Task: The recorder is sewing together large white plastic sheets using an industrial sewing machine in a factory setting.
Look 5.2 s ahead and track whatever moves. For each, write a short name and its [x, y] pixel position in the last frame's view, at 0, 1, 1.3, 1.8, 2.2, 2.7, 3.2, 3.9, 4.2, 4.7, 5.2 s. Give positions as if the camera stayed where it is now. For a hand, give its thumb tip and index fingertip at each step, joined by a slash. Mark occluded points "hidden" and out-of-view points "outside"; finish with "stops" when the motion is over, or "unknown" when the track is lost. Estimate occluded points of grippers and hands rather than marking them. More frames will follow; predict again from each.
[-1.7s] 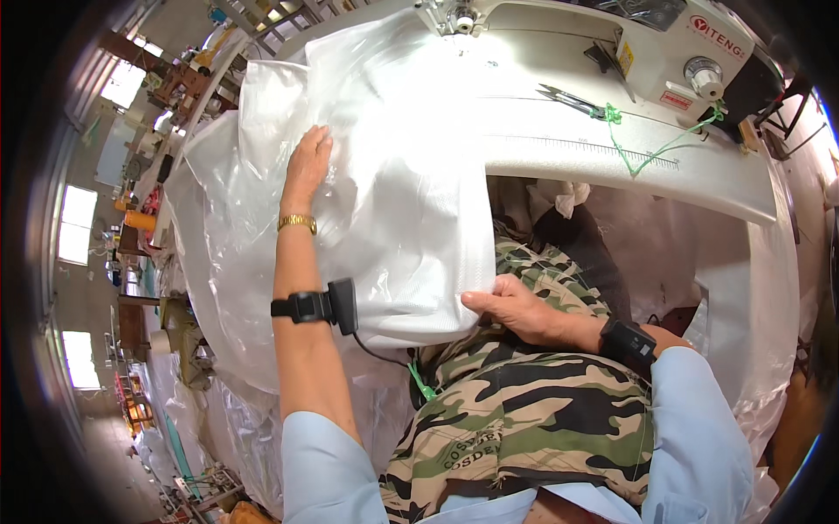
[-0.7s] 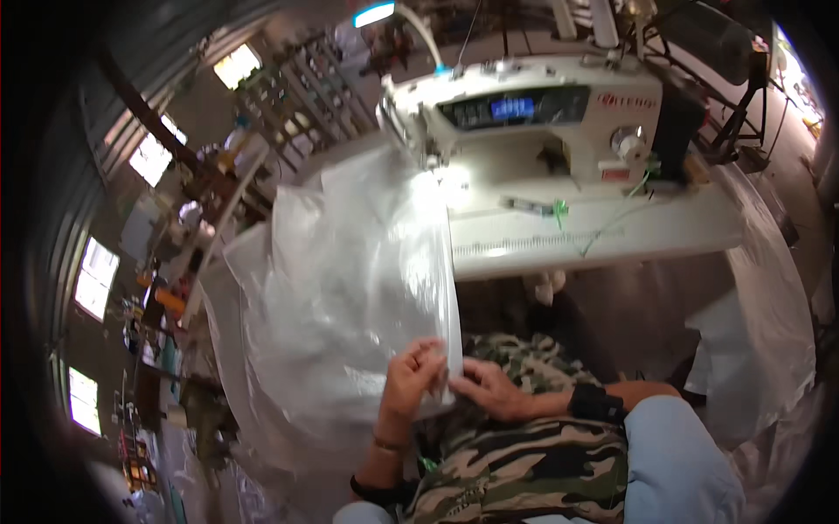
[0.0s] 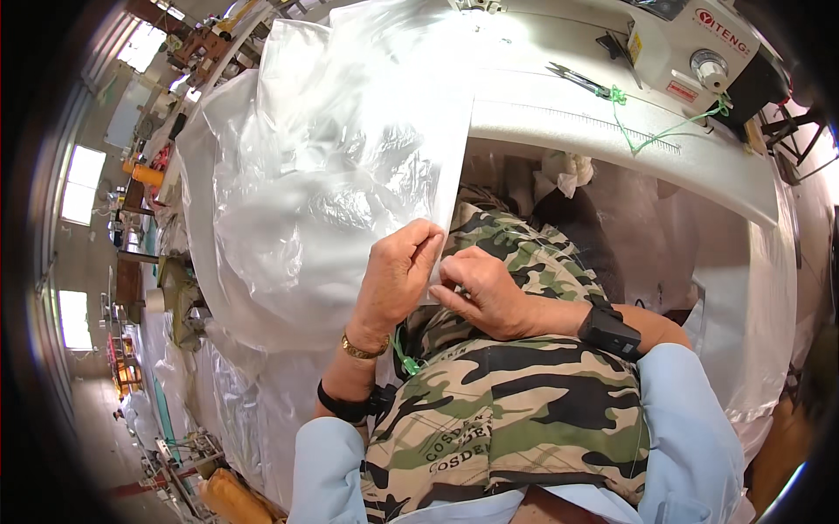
white plastic sheet with clear liner: [343, 164] [334, 148] [339, 161] [338, 162] [362, 130] [356, 104] [337, 92] [341, 116] [353, 125] [354, 138] [354, 143]
left hand: [442, 238]/[434, 244] [415, 265]/[417, 249] [422, 271]/[424, 250] [416, 281]/[418, 239] [448, 256]/[453, 234] [445, 151]/[450, 139] [461, 78]/[462, 77] [367, 98]/[360, 91] [364, 101]/[357, 90] [405, 152]/[392, 132] [424, 213]/[423, 214]
right hand: [435, 291]/[447, 284] [465, 176]/[459, 171] [479, 88]/[462, 84] [465, 78]/[459, 73] [462, 89]/[469, 69] [454, 104]/[461, 58] [473, 75]/[466, 58] [401, 183]/[399, 182] [386, 229]/[386, 237] [442, 269]/[430, 275] [433, 277]/[426, 284]

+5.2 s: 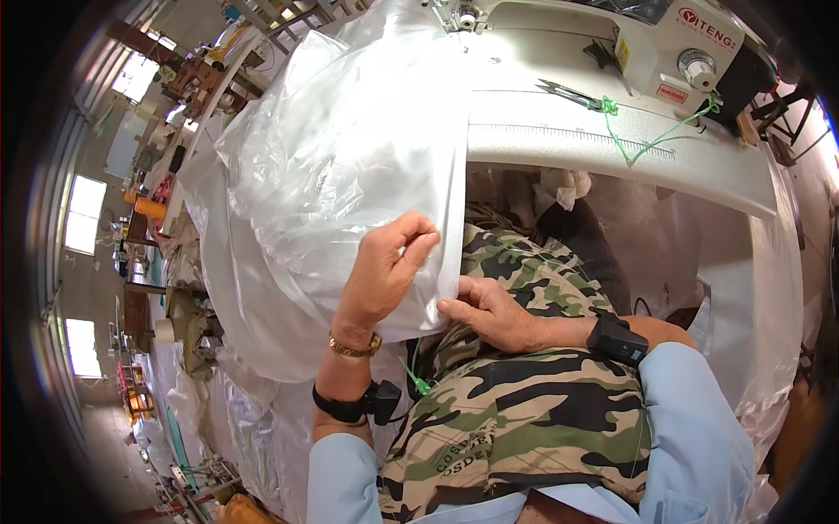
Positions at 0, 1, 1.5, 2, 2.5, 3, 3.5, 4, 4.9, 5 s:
white plastic sheet with clear liner: [354, 177] [356, 156] [363, 135] [354, 111] [340, 110] [336, 93] [338, 103] [325, 102] [336, 98] [336, 97]
black thread snips with green cord: [570, 94] [570, 94] [570, 94] [570, 94] [570, 94] [570, 94] [562, 89] [519, 80] [459, 61] [458, 61]
left hand: [428, 242]/[427, 242] [447, 270]/[443, 236] [445, 233]/[447, 213] [450, 148]/[447, 146] [457, 102]/[455, 105] [447, 89]/[447, 95] [445, 73]/[445, 77] [421, 75]/[422, 74] [437, 79]/[434, 65] [440, 80]/[437, 66]
right hand: [441, 303]/[434, 310] [451, 108]/[460, 93] [448, 117]/[462, 86] [452, 121]/[458, 91] [467, 101]/[463, 94] [474, 95]/[476, 71] [562, 105]/[576, 90] [534, 93]/[533, 87] [472, 81]/[476, 81] [469, 81]/[475, 83]

